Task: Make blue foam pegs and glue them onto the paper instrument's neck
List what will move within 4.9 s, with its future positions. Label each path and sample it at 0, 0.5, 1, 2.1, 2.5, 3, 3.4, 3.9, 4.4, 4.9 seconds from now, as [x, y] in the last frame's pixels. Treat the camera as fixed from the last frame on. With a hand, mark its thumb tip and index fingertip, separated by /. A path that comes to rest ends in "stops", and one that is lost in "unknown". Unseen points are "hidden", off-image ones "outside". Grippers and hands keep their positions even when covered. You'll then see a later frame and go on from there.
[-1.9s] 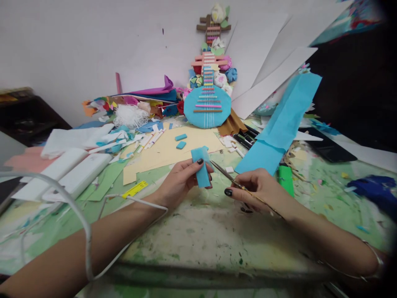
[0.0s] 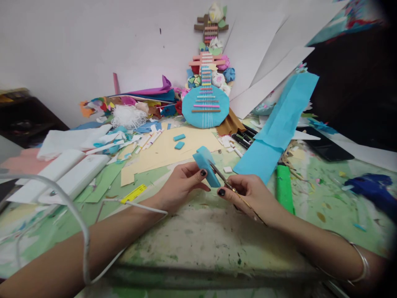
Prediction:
left hand: [209, 172]/[214, 173] [213, 177]/[216, 175] [213, 177]/[216, 176] [208, 170]/[210, 175] [212, 174]/[212, 180] [203, 162]/[202, 167] [207, 166]/[206, 175] [211, 172]/[212, 175] [212, 174]/[213, 176] [213, 174]/[213, 177]

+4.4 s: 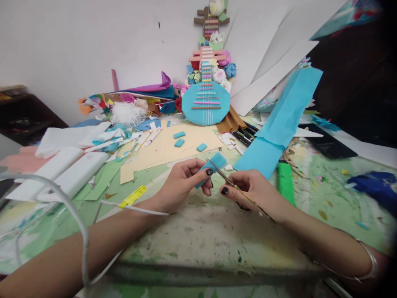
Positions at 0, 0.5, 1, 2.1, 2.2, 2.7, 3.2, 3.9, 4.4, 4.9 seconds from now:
gold-handled scissors: [234, 186] [235, 187] [234, 187] [234, 186] [234, 185] [235, 186] [237, 164] stops
left hand: [212, 171]/[213, 174] [213, 172]/[213, 175] [213, 172]/[213, 174] [212, 172]/[213, 175] [212, 172]/[212, 175] [212, 172]/[212, 177] [213, 173]/[214, 169] [217, 180]/[210, 174] [217, 176]/[208, 171] [213, 173]/[205, 169]
right hand: [217, 191]/[236, 197] [217, 191]/[236, 198] [217, 191]/[236, 198] [216, 193]/[244, 198] [216, 193]/[243, 197] [217, 193]/[244, 197] [241, 172]/[239, 163] [221, 180]/[221, 177] [230, 169]/[227, 167] [243, 170]/[241, 164]

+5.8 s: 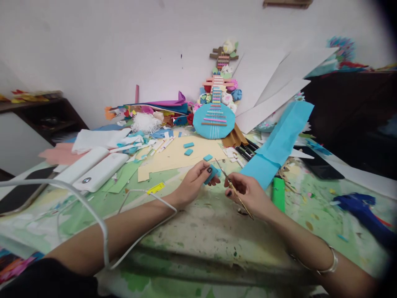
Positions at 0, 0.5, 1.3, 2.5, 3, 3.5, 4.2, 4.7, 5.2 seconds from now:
gold-handled scissors: [233, 187] [231, 187] [231, 184] [236, 171] [240, 180] [248, 188] stops
blue paper-wrapped foam peg: [212, 173] [213, 178] [215, 177] [216, 179] [132, 165] [205, 189] [218, 202] [218, 203] [218, 206]
left hand: [213, 169]/[213, 175] [218, 175]/[218, 176] [217, 174]/[219, 180] [220, 179]/[220, 176] [135, 164]/[130, 162] [208, 188]/[202, 181] [216, 204]/[210, 198] [214, 204]/[213, 201] [214, 207]/[216, 204]
right hand: [221, 190]/[229, 191] [218, 194]/[233, 192] [219, 195]/[227, 192] [242, 178]/[236, 173] [251, 172]/[247, 173] [229, 185]/[227, 181] [224, 206]/[226, 198] [225, 208]/[224, 203] [223, 210]/[222, 207]

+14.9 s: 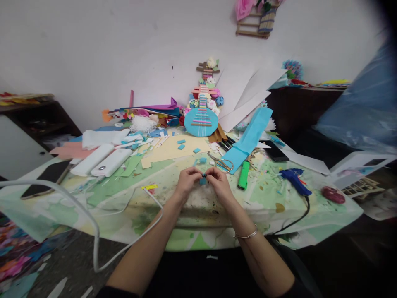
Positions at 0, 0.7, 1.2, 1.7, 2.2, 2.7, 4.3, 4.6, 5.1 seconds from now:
blue hot glue gun: [295, 180] [295, 180] [295, 180] [295, 180] [295, 177] [320, 171] [217, 187] [218, 187] [221, 187]
right hand: [207, 177]/[207, 176] [210, 178]/[207, 180] [210, 174]/[207, 176] [296, 181]/[297, 177] [292, 182]/[300, 183] [306, 180]/[315, 175] [214, 196]/[219, 200] [215, 197]/[218, 199] [217, 197]/[218, 196]

